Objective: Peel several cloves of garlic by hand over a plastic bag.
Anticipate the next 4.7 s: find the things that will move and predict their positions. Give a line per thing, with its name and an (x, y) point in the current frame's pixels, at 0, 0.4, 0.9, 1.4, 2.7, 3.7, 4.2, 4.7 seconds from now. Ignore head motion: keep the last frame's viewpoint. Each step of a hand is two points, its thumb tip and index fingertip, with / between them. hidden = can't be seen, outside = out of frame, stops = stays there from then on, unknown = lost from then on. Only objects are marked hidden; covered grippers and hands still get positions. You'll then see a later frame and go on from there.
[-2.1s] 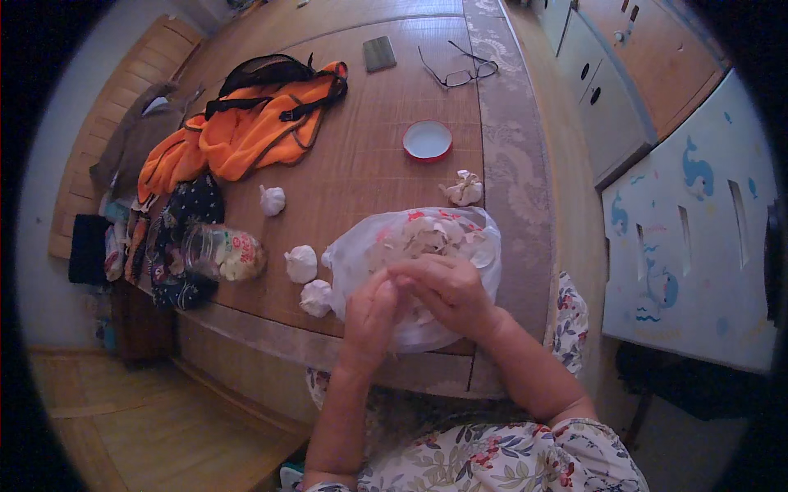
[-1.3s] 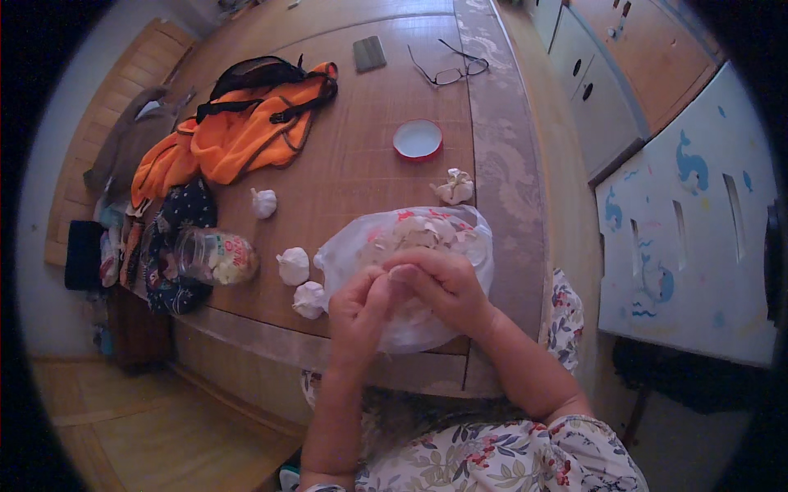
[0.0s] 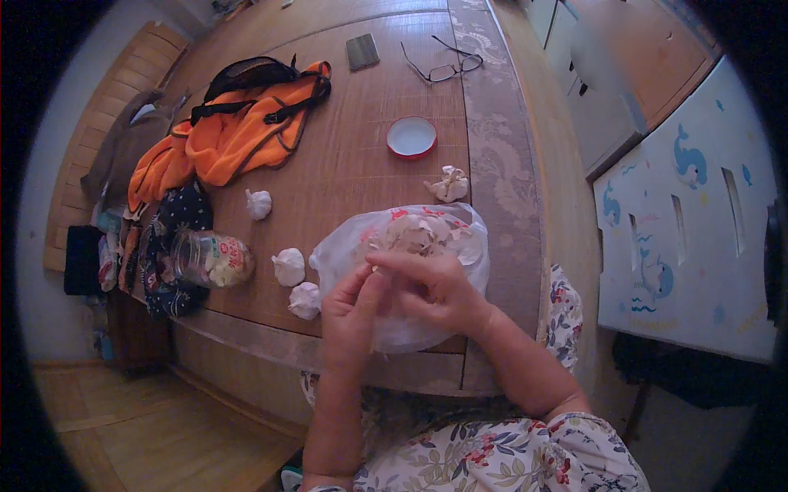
small garlic clove: (377, 271) (377, 273) (382, 272) (379, 271) (393, 274) stops
left hand: (378, 273)/(389, 264) (366, 272)/(382, 272) (382, 278)/(381, 263) (381, 275)/(376, 262) (391, 285)/(389, 263) (388, 283)/(384, 263) stops
right hand: (400, 284)/(377, 260) (393, 287)/(375, 261) (400, 276)/(389, 262) (399, 275)/(402, 270) (402, 273)/(400, 266) stops

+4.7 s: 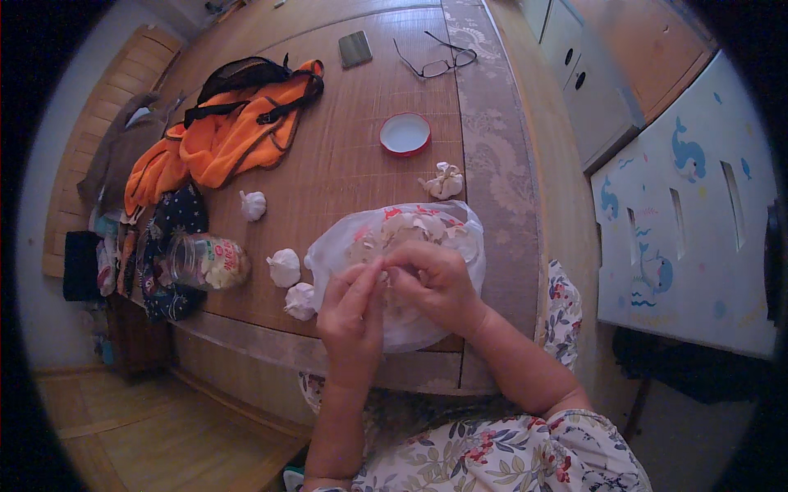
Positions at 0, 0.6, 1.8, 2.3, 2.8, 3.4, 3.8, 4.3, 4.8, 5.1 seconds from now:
small garlic clove: (383, 274) (375, 271) (368, 281) (367, 286) (365, 287) (375, 274) (380, 272) (374, 277) stops
left hand: (378, 283)/(378, 259) (376, 279)/(373, 256) (359, 283)/(378, 292) (363, 288)/(381, 298) (365, 288)/(382, 299) (368, 283)/(374, 280) (374, 280)/(367, 268) stops
right hand: (395, 272)/(389, 264) (391, 271)/(388, 262) (385, 281)/(369, 258) (384, 288)/(366, 268) (384, 292)/(367, 277) (387, 276)/(379, 259) (387, 284)/(381, 263) (384, 284)/(379, 267) stops

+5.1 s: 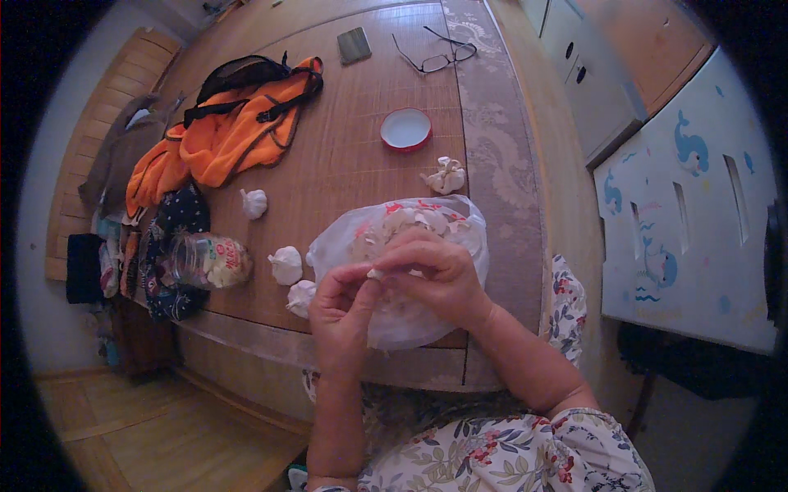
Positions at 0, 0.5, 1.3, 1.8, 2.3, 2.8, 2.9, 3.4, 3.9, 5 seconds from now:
left hand: (376, 281)/(370, 269) (377, 280)/(372, 256) (364, 275)/(364, 258) (364, 275)/(371, 257) (359, 276)/(364, 261) (360, 277)/(358, 265) (363, 277)/(361, 260) (382, 283)/(372, 268) (385, 280)/(381, 270) (357, 272)/(360, 256)
right hand: (388, 281)/(382, 266) (390, 275)/(389, 267) (387, 276)/(385, 260) (394, 267)/(392, 260) (398, 260)/(397, 251) (382, 282)/(382, 262) (383, 283)/(380, 263) (398, 276)/(400, 268) (398, 280)/(411, 274) (379, 281)/(373, 260)

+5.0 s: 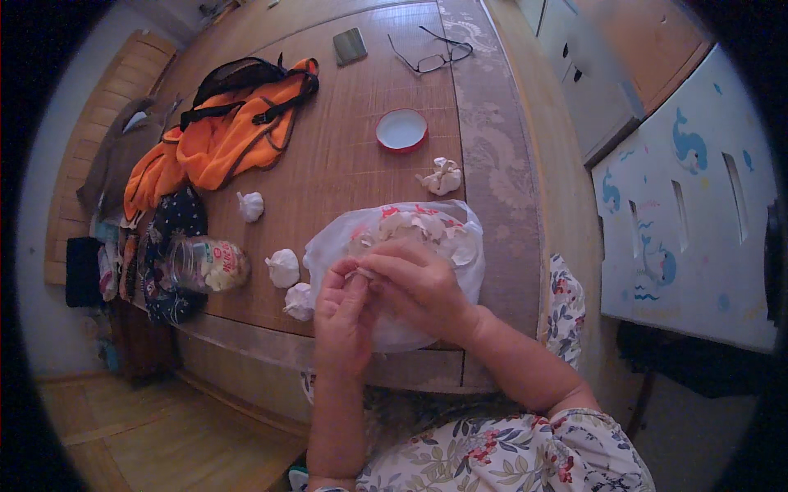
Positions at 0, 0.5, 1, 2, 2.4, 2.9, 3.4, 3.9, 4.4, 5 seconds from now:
small garlic clove: (364, 273) (366, 275) (369, 276) (368, 261) (355, 195) (357, 184) (316, 141) (339, 151) (327, 162) (322, 163)
left hand: (353, 275)/(357, 259) (347, 274)/(358, 262) (351, 274)/(351, 270) (369, 268)/(376, 260) (345, 198)/(357, 201) (354, 187)/(363, 192) (311, 143)/(322, 148) (334, 160)/(353, 163) (322, 167)/(343, 162) (319, 166)/(337, 165)
right hand: (375, 285)/(369, 263) (378, 283)/(377, 263) (381, 289)/(377, 266) (384, 268)/(369, 251) (367, 201)/(359, 184) (365, 195)/(359, 179) (321, 144)/(319, 138) (346, 154)/(338, 142) (334, 160)/(326, 149) (333, 159)/(326, 146)

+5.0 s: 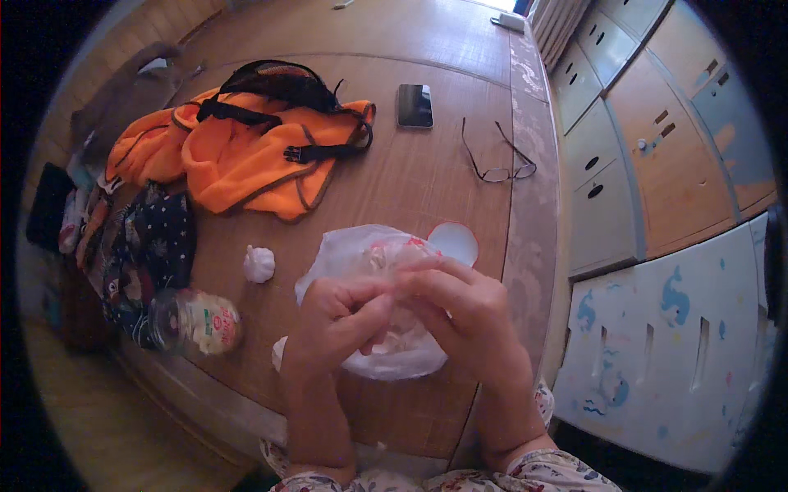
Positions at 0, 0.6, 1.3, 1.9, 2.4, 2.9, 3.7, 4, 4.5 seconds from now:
left hand: (389, 297)/(405, 297) (394, 296)/(410, 287) (398, 293)/(405, 284) (390, 287)/(396, 291) (390, 287)/(402, 285) (394, 290)/(401, 284) (385, 284)/(395, 283) (385, 294)/(392, 293) (382, 294)/(389, 293)
right hand: (412, 300)/(410, 284) (409, 302)/(407, 285) (429, 294)/(409, 265) (423, 299)/(401, 272) (419, 301)/(402, 268) (422, 304)/(405, 268) (423, 304)/(398, 268) (421, 310)/(397, 276) (416, 309)/(389, 276)

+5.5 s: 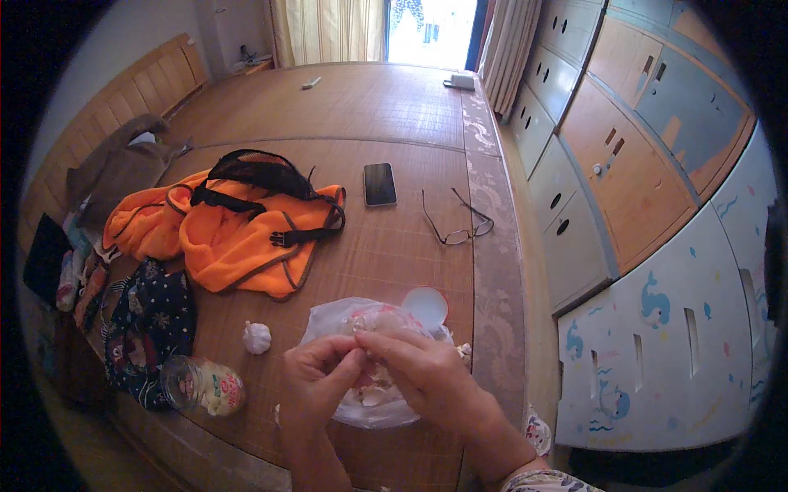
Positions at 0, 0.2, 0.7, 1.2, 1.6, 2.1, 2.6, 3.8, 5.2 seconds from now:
left hand: (360, 350)/(368, 346) (367, 351)/(372, 346) (364, 352)/(370, 349) (361, 356)/(366, 348) (361, 354)/(367, 350) (354, 354)/(362, 353) (352, 349)/(353, 351) (366, 348)/(379, 354) (367, 360)/(380, 361)
right hand: (385, 363)/(367, 332) (388, 363)/(373, 333) (390, 362)/(369, 334) (386, 358)/(373, 333) (384, 360)/(374, 343) (398, 352)/(391, 330) (399, 348)/(393, 326) (392, 355)/(387, 337) (392, 366)/(385, 351)

